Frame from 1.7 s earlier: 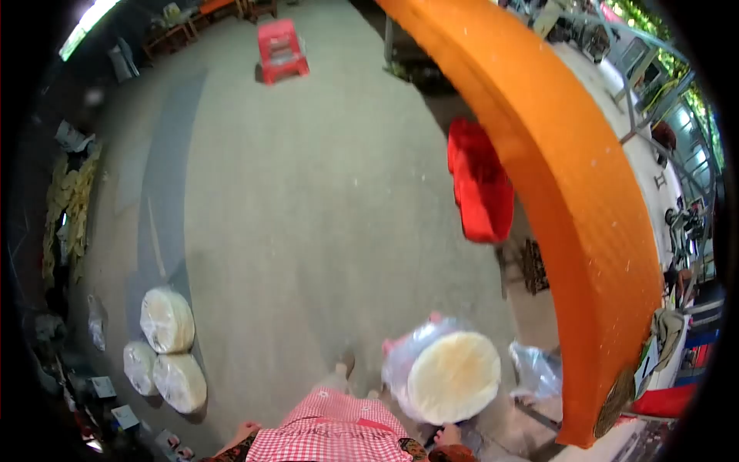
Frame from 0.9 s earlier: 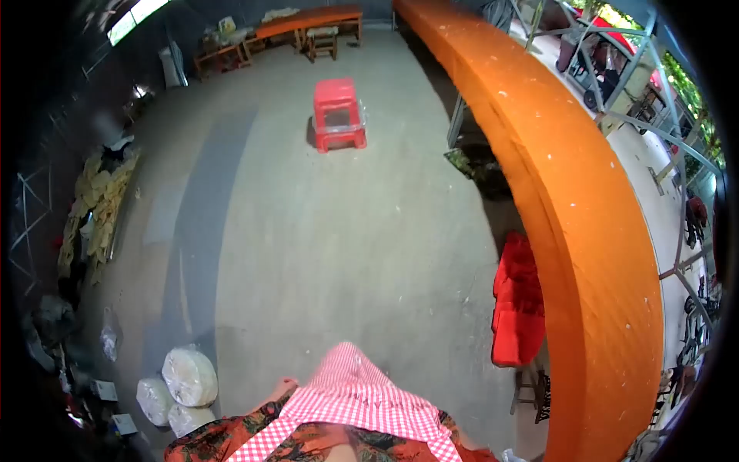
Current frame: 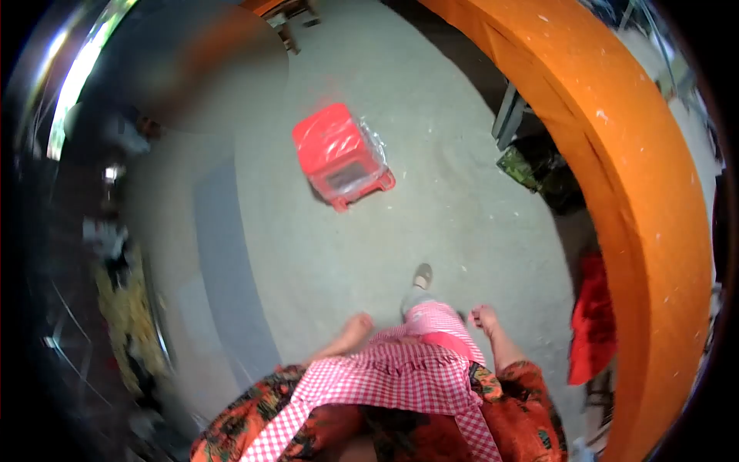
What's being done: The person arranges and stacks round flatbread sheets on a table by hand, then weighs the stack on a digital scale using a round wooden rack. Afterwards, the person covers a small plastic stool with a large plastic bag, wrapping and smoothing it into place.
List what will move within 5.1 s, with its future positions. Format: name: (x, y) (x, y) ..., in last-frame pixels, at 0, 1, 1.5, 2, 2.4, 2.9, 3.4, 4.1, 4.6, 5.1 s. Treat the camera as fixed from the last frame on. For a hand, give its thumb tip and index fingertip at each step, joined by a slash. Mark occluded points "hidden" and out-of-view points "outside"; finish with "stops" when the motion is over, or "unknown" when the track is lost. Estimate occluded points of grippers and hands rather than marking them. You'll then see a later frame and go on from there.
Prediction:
red plastic stool: (341, 156) (363, 161) (455, 276) (471, 275) stops
large clear plastic bag: hidden hidden hidden hidden hidden hidden outside (575, 433) (578, 428) (567, 431)
left hand: (371, 323)/(369, 321) (294, 253)/(296, 247) (311, 290)/(322, 281) (435, 352)/(434, 350) (571, 428)/(572, 428) unknown
right hand: (472, 312)/(470, 314) (372, 156)/(380, 157) (480, 320)/(483, 317) outside unknown

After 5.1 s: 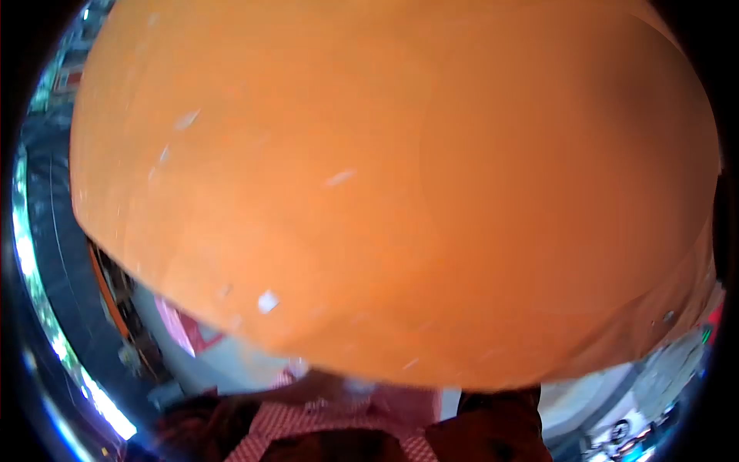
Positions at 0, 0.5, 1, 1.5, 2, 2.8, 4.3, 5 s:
red plastic stool: (185, 326) (185, 326) (185, 326) (185, 326) (185, 326) (203, 305) (234, 356) (234, 356)
wooden folding stool with black woven seat: hidden (411, 294) (345, 339) (345, 348) (345, 348) (345, 348) hidden hidden
large clear plastic bag: (318, 342) (313, 353) (284, 386) (302, 415) (282, 420) (269, 367) (270, 391) (291, 388)
left hand: (348, 381)/(350, 364) (336, 374)/(325, 365) (297, 403)/(288, 393) (301, 431)/(302, 425) (281, 432)/(283, 418) (272, 374)/(269, 375) (285, 411)/(280, 414) (321, 395)/(316, 396)
right hand: (529, 211)/(524, 206) (446, 301)/(448, 291) (374, 351)/(377, 348) (413, 430)/(427, 425) (341, 445)/(351, 440) (222, 293)/(205, 275) (257, 359)/(262, 359) (258, 382)/(258, 379)

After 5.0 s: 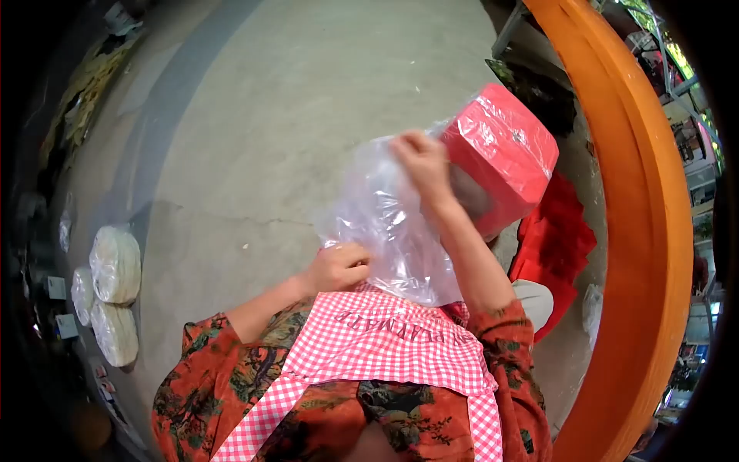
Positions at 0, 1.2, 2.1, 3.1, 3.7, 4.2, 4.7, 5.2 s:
large clear plastic bag: (390, 225) (418, 254) (440, 264) (472, 216) (459, 204) (449, 210) (496, 228) (494, 208)
left hand: (361, 280)/(361, 272) (377, 237)/(371, 230) (415, 242)/(420, 236) (305, 178)/(300, 175) (396, 33)/(399, 36) (370, 99)/(374, 85) (397, 139)/(400, 133) (436, 101)/(437, 96)
right hand: (403, 149)/(404, 151) (416, 242)/(424, 251) (462, 261)/(452, 265) (615, 219)/(613, 221) (581, 184)/(580, 177) (493, 279)/(493, 271) (594, 236)/(596, 239) (589, 207)/(589, 210)

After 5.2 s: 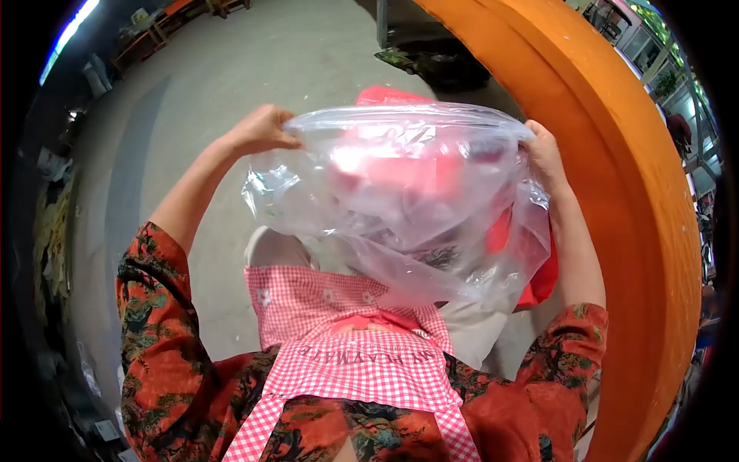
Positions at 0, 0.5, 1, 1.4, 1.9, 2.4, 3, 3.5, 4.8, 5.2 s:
red plastic stool: (398, 150) (398, 150) (398, 150) (398, 150) (408, 172) (403, 154) (392, 129) (399, 118) (376, 133) (376, 133)
large clear plastic bag: (404, 199) (403, 180) (400, 181) (399, 180) (396, 181) (389, 162) (380, 132) (388, 101) (338, 98) (349, 133)
left hand: (293, 129)/(293, 123) (301, 104)/(308, 98) (364, 203)/(381, 194) (333, 170)/(363, 155) (352, 171)/(331, 125) (347, 181)/(340, 122) (344, 204)/(352, 126) (343, 123)/(341, 99) (282, 109)/(267, 82) (292, 153)/(290, 132)
right hand: (516, 135)/(518, 138) (478, 141)/(484, 150) (483, 146)/(487, 155) (470, 156)/(470, 157) (459, 221)/(460, 212) (469, 203)/(480, 188) (469, 204)/(464, 217) (461, 93)/(452, 85) (336, 74)/(334, 67) (350, 70)/(352, 68)

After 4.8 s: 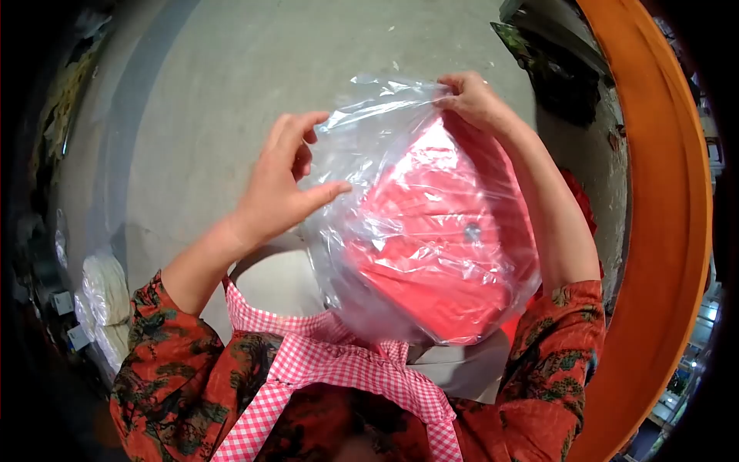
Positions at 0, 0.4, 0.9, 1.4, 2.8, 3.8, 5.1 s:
red plastic stool: (445, 231) (445, 231) (445, 231) (455, 253) (438, 222) (429, 197) (429, 197)
large clear plastic bag: (421, 214) (411, 226) (436, 229) (449, 248) (439, 234) (445, 227) (445, 227)
left hand: (338, 179)/(330, 118) (333, 199)/(341, 158) (314, 195)/(322, 192) (404, 169)/(414, 165) (454, 212)/(465, 173) (423, 165)/(448, 147) (557, 456)/outside
right hand: (439, 98)/(441, 77) (458, 94)/(462, 90) (524, 120)/(512, 114) (531, 291)/(550, 270) (463, 305)/(466, 295) (474, 398)/(472, 398) outside

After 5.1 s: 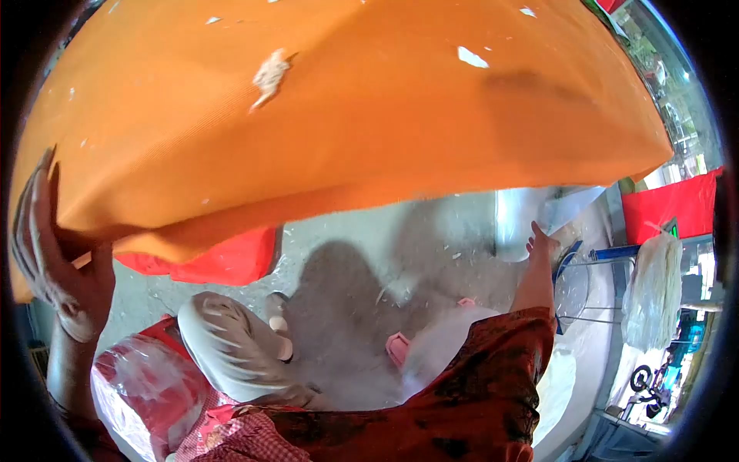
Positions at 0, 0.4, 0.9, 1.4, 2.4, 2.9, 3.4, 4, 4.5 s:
large clear plastic bag: hidden hidden hidden (524, 201) (288, 282) (157, 322) (128, 401) (122, 448) (132, 451)
left hand: (81, 226)/(46, 171) (80, 248)/(63, 241) (88, 228)/(43, 188) (84, 222)/(55, 157) (116, 362)/(97, 367) (146, 422)/(142, 417) (145, 446)/(138, 422) (100, 446)/(101, 442) (102, 451)/(100, 445)
right hand: (532, 224)/(552, 240) (527, 227)/(547, 236) (525, 208)/(531, 211) (496, 185)/(503, 195) (242, 304)/(250, 299) (118, 303)/(142, 302) (167, 455)/(162, 443) (127, 443)/(97, 434) (132, 432)/(126, 426)

